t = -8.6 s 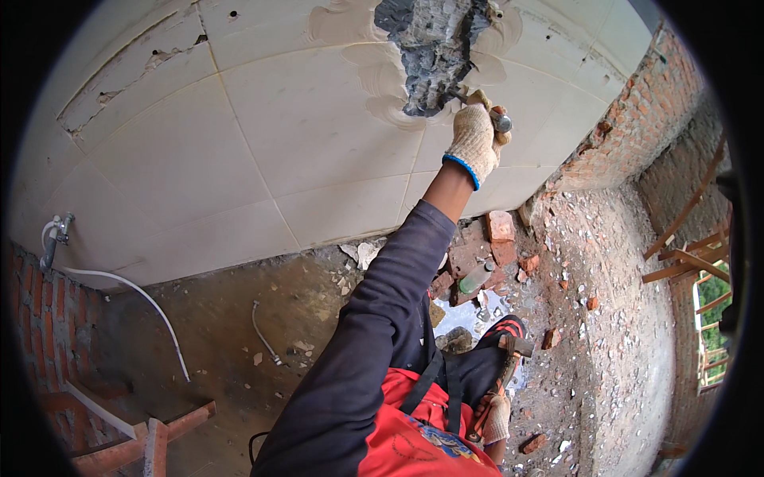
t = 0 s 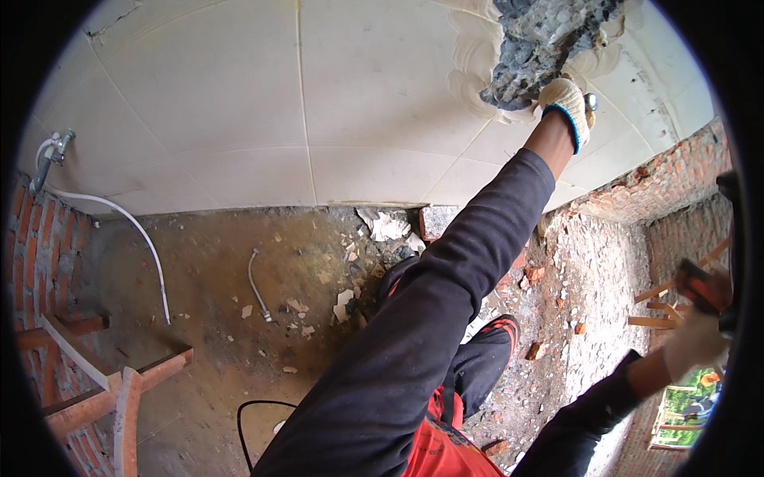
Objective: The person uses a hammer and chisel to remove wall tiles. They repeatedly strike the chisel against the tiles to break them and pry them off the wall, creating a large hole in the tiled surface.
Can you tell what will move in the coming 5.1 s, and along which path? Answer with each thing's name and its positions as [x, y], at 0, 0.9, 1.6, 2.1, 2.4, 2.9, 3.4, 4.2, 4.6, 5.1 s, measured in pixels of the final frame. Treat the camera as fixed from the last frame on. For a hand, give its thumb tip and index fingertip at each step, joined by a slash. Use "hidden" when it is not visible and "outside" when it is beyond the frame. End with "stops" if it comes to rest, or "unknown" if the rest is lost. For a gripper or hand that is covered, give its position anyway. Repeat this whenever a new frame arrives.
steel chisel: [571, 101] [360, 264] [315, 302] [360, 270] [406, 266] [403, 267] [486, 270] [544, 368] outside [506, 195]
left hand: [576, 105]/[574, 105] [369, 278]/[356, 279] [333, 296]/[337, 305] [365, 286]/[350, 284] [414, 279]/[399, 277] [408, 281]/[400, 285] [491, 323]/[494, 307] outside outside/[647, 400] [512, 197]/[507, 209]

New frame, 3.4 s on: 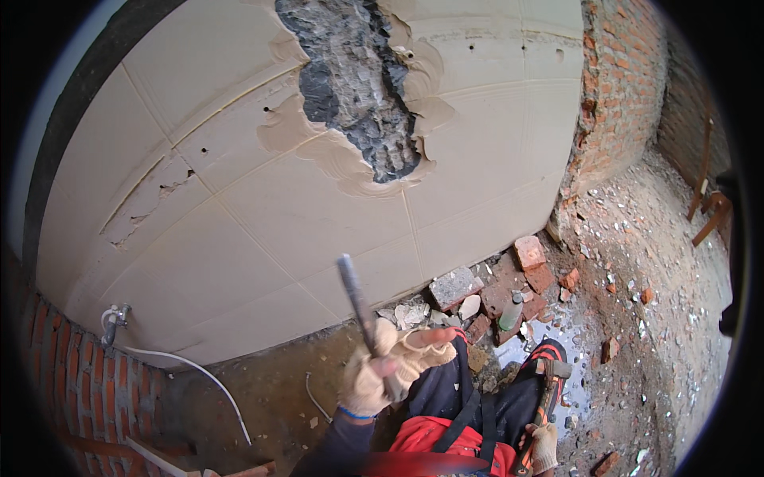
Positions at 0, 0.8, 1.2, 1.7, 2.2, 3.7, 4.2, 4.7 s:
orange-handled club hammer: [548, 396] [548, 392] [547, 392] [536, 395] [545, 334] [616, 306] [666, 256] [533, 202]
steel chisel: [369, 327] [286, 372] [207, 407] [406, 256] [382, 209] [412, 169] [408, 165] [407, 157]
left hand: [400, 366]/[394, 352] outside outside/[418, 405] [411, 254]/[416, 265] [384, 194]/[390, 203] [407, 157]/[402, 155] [409, 151]/[402, 148] [404, 142]/[406, 141]
right hand: [532, 427]/[528, 429] [533, 427]/[527, 426] [534, 424]/[528, 424] [526, 429]/[523, 429] [525, 370]/[530, 369] [538, 295]/[549, 286] [582, 257]/[593, 247] [520, 262]/[524, 255]

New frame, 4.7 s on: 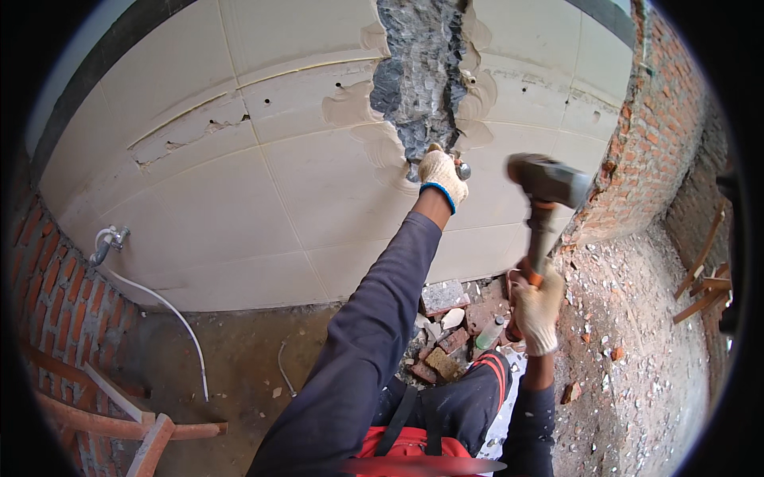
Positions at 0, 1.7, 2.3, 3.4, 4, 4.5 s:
orange-handled club hammer: [541, 233] [607, 236] [637, 253] [537, 215] [499, 208] [646, 221]
left hand: [443, 152]/[445, 152] [440, 143]/[445, 146] [434, 142]/[441, 146] [428, 142]/[438, 146] [423, 146]/[430, 151] [438, 145]/[438, 142]
right hand: [518, 279]/[523, 274] [549, 228]/[557, 215] [679, 240]/[679, 241] [529, 270]/[528, 260] [491, 253]/[491, 251] [687, 228]/[680, 219]

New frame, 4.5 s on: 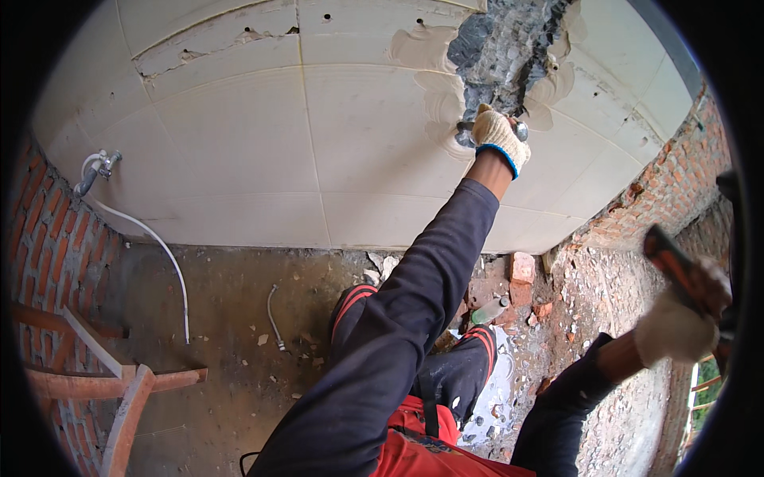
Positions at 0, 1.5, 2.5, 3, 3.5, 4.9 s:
orange-handled club hammer: [686, 274] [515, 368] [489, 370] [623, 378] [649, 262] [486, 396]
steel chisel: [493, 128] [450, 240] [494, 157] [495, 139] [515, 127] [469, 174]
left hand: [493, 115]/[494, 111] [455, 225]/[458, 233] [494, 135]/[496, 144] [497, 116]/[496, 123] [520, 121]/[507, 108] [471, 158]/[478, 172]
right hand: [713, 297]/[711, 287] [488, 388]/[494, 387] [462, 394]/[469, 396] [577, 355]/[590, 348] [596, 276]/[602, 272] [460, 413]/[463, 415]

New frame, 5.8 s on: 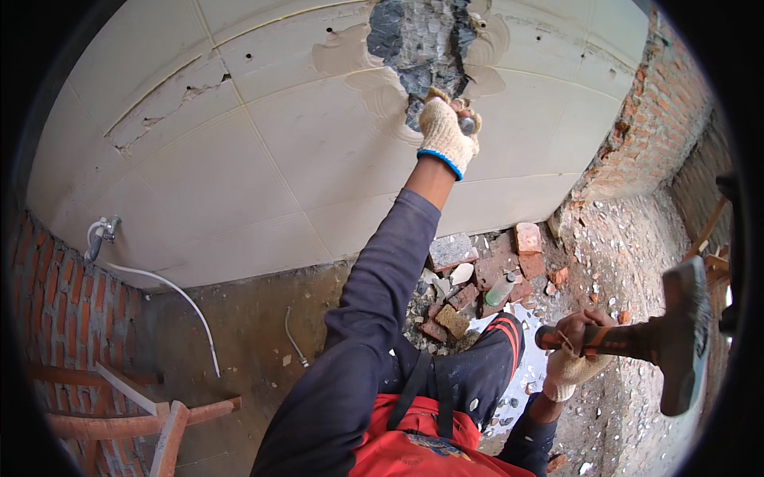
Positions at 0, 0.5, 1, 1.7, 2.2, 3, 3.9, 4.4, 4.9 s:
orange-handled club hammer: [623, 341] [530, 189] [512, 175] [512, 172] [691, 239] [516, 136] [607, 130] [525, 150] hidden
steel chisel: [451, 114] [447, 112] [446, 100] [445, 90] [455, 89] [443, 85] [453, 87] [453, 90] [455, 84]
left hand: [445, 97]/[441, 100] [440, 95]/[438, 103] [450, 81]/[445, 91] [445, 78]/[443, 81] [443, 76]/[441, 78] [440, 53]/[447, 54] [441, 66]/[453, 66] [442, 65]/[448, 69] [440, 64]/[454, 65]
right hand: [582, 325]/[592, 310] [505, 234]/[508, 234] [494, 217]/[494, 214] [511, 212]/[512, 210] [694, 215]/[680, 200] [522, 183]/[525, 177] [591, 211]/[590, 197] [532, 205]/[528, 203] unknown

